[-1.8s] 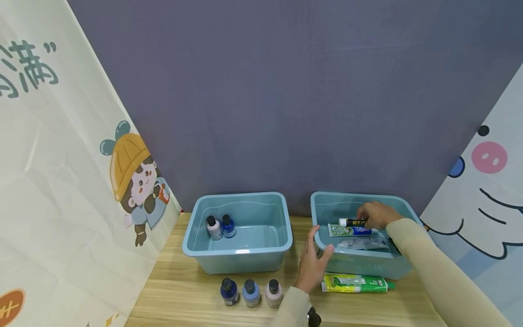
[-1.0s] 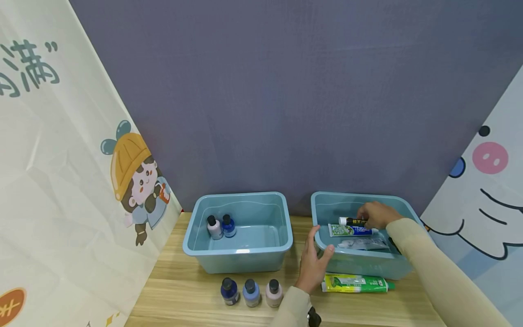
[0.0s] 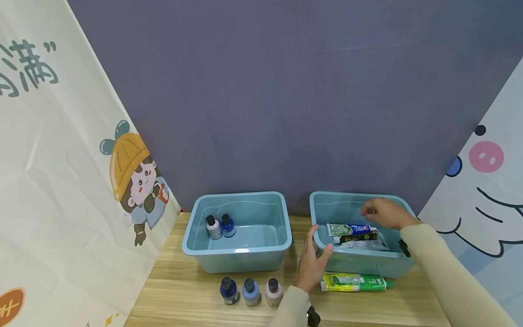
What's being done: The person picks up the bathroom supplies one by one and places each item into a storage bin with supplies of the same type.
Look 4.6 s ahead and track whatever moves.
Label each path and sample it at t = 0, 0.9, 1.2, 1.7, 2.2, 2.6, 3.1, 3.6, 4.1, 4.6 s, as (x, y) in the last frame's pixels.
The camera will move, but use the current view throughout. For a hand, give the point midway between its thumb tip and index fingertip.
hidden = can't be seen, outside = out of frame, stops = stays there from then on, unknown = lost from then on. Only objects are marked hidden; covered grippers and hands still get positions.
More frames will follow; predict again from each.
yellow and green toothpaste tube: (356, 283) (356, 283) (356, 283) (356, 283) (356, 283) (356, 283) (356, 283) (356, 286) (356, 289) (356, 295)
right hand: (366, 218) (377, 230) (382, 242) (373, 271) (357, 280) (355, 288) (353, 288) (355, 289) (353, 295) (356, 302)

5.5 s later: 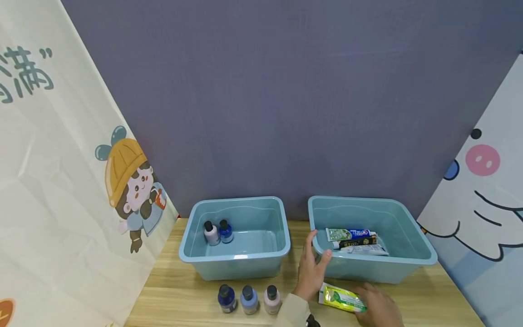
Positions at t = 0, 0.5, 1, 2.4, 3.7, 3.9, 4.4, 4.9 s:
yellow and green toothpaste tube: (356, 302) (360, 302) (365, 301) (370, 290) (372, 280) (373, 279) (375, 274) (375, 267)
right hand: (358, 310) (361, 310) (367, 306) (376, 295) (380, 285) (381, 282) (385, 278) (385, 270)

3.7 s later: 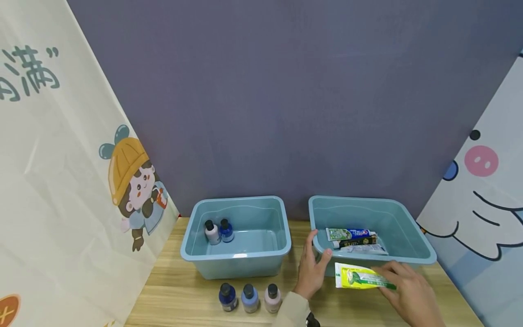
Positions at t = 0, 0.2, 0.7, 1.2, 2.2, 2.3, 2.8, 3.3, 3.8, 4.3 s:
yellow and green toothpaste tube: (372, 279) (372, 277) (375, 272) (373, 262) (373, 251) (373, 251) (374, 245) (369, 236) (365, 233) (368, 206)
left hand: (326, 241) (326, 241) (326, 241) (327, 241) (327, 241) (327, 241) (327, 241) (326, 241) (327, 241) (328, 229)
right hand: (380, 283) (380, 281) (385, 276) (384, 268) (383, 257) (383, 255) (383, 251) (378, 242) (376, 236) (370, 218)

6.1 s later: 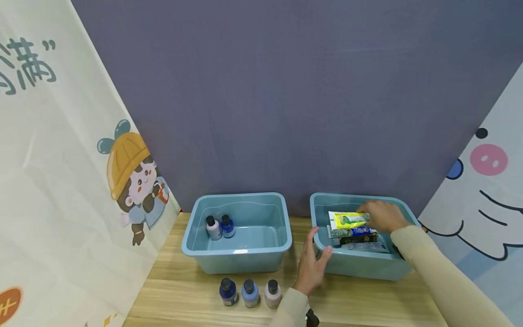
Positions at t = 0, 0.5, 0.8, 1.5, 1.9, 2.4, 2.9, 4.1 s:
yellow and green toothpaste tube: (356, 219) (348, 232) stops
left hand: (327, 239) (327, 239) (327, 238) (325, 235) (322, 237) (324, 245) (322, 273) (239, 269)
right hand: (364, 222) (367, 215) (366, 214) (359, 218) (356, 221) (348, 228) (329, 229) (286, 235)

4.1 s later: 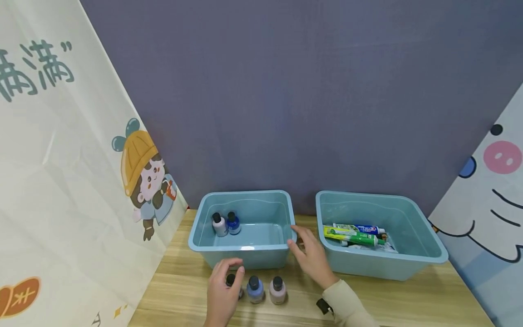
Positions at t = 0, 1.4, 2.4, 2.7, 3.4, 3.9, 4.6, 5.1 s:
dark blue bottle with black cap: (234, 287) (234, 288) (233, 288) (234, 287) (230, 281) (228, 277) (224, 276) (223, 273)
left hand: (244, 267) (235, 284) (236, 285) (235, 283) (230, 273) (229, 269) (224, 267) (223, 265)

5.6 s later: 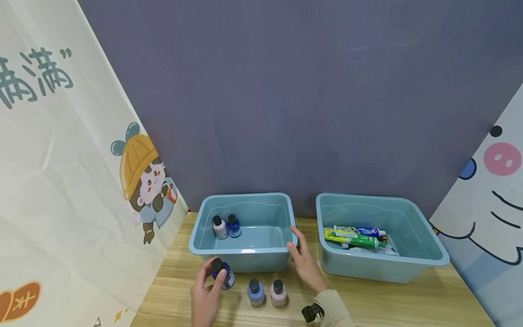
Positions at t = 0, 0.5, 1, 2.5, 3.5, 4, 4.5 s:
dark blue bottle with black cap: (223, 273) (220, 270) (219, 264) (219, 246) (224, 229) (225, 224) (227, 219)
left hand: (221, 265) (217, 260) (217, 254) (217, 238) (226, 222) (228, 216) (231, 210)

